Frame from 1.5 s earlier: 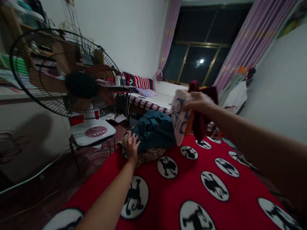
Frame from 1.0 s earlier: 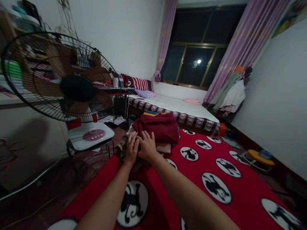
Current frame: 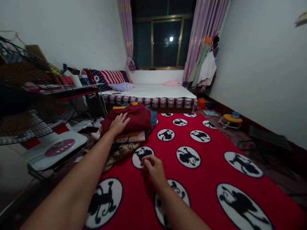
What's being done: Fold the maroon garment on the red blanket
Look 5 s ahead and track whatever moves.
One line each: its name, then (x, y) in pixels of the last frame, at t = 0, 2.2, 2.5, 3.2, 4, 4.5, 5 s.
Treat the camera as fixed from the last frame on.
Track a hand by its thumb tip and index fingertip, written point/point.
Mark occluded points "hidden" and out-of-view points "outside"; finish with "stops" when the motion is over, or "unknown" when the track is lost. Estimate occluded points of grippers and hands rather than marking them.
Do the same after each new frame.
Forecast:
maroon sweatshirt: (130, 119) (128, 152) (133, 140) (184, 148) stops
mustard yellow garment: (122, 107) (122, 107) (122, 107) (124, 119) (112, 108) (115, 128) (122, 126)
left hand: (130, 118)/(129, 114) (118, 141)/(112, 128) (141, 161)/(149, 155) (127, 131)/(126, 123) (101, 80)/(90, 79) (140, 124)/(132, 119) (119, 125)/(113, 122)
right hand: (145, 160)/(142, 160) (146, 156)/(150, 147) unknown

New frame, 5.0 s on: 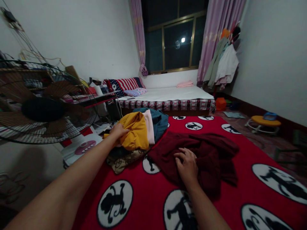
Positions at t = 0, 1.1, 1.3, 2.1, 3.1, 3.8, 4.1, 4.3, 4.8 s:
maroon sweatshirt: (198, 155) (198, 155) (198, 155) (191, 158) (205, 183) (201, 181) (205, 191) (201, 192) (206, 173)
mustard yellow garment: (133, 130) (139, 126) stops
left hand: (130, 130)/(125, 127) (160, 164)/(157, 151) (171, 171)/(168, 158) (169, 171)/(167, 161) (155, 159)/(156, 151) (174, 175)/(166, 162) (170, 177)/(171, 173) (173, 162)/(175, 163) (185, 155)/(179, 140)
right hand: (177, 157)/(174, 157) (176, 159)/(173, 158) (174, 166)/(171, 158) (212, 167)/(231, 158) (247, 176)/(240, 187) (205, 183)/(219, 160) (211, 184)/(214, 183) (225, 188)/(223, 183) (213, 181)/(209, 169)

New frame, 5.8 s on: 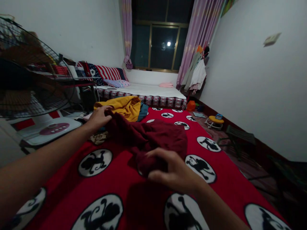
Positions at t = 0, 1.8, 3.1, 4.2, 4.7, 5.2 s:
maroon sweatshirt: (153, 139) (164, 160) (170, 166) (181, 174) (183, 176) (177, 118)
left hand: (111, 113)/(112, 108) (133, 192)/(137, 197) (122, 145)/(121, 137) (155, 201)/(163, 164) (163, 189)/(165, 188) (134, 109)/(133, 106)
right hand: (154, 171)/(151, 158) (216, 163)/(213, 170) (198, 145)/(196, 140) (243, 168)/(240, 158) (219, 167)/(217, 163) (198, 91)/(183, 100)

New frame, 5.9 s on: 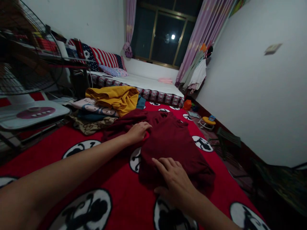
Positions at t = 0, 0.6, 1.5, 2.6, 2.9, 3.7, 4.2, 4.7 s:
maroon sweatshirt: (170, 144) (169, 139) (153, 150) (151, 141) (150, 141) (152, 149) (158, 145) (157, 143)
left hand: (145, 132)/(153, 130) (148, 123)/(151, 124) (138, 126)/(135, 112) (173, 177)/(177, 178) (174, 177)/(176, 178) (144, 131)/(153, 130) (137, 139)/(141, 130) (139, 140)/(136, 141)
right hand: (156, 189)/(152, 159) (175, 146)/(174, 149) (189, 168)/(188, 158) (166, 146)/(166, 144) (167, 146)/(167, 145) (171, 143)/(171, 141) (144, 190)/(140, 160) (169, 165)/(162, 166)

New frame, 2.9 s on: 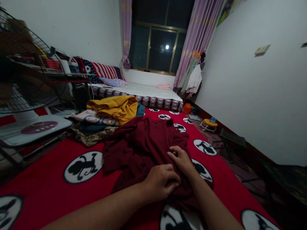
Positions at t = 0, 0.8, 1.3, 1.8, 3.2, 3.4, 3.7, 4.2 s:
maroon sweatshirt: (151, 148) (154, 156) (159, 152) (158, 150) (152, 171) (156, 171) (157, 172) (154, 137)
left hand: (178, 185)/(181, 185) (144, 139)/(153, 137) (138, 147)/(142, 137) (140, 148)/(138, 149) (103, 147)/(104, 146) (126, 144)/(128, 141) (134, 154)/(132, 157) (139, 105)/(139, 100)
right hand: (168, 152)/(168, 151) (172, 149)/(172, 147) (148, 201)/(142, 168) (172, 172)/(165, 173) (203, 153)/(203, 155) (191, 147)/(192, 145) (188, 153)/(191, 155) unknown

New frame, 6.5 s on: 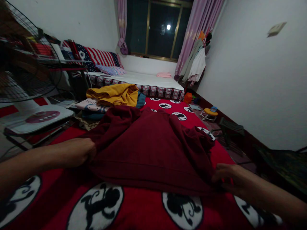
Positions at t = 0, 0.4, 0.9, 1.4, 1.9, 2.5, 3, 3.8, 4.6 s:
maroon sweatshirt: (151, 147) (159, 149) (156, 149) (151, 145) (152, 146) (154, 146) (154, 146) (153, 146) (154, 141)
left hand: (84, 157)/(88, 164) (155, 138)/(160, 130) (145, 123)/(146, 120) (146, 124)/(147, 120) (145, 118)/(144, 113) (142, 129)/(140, 123) unknown

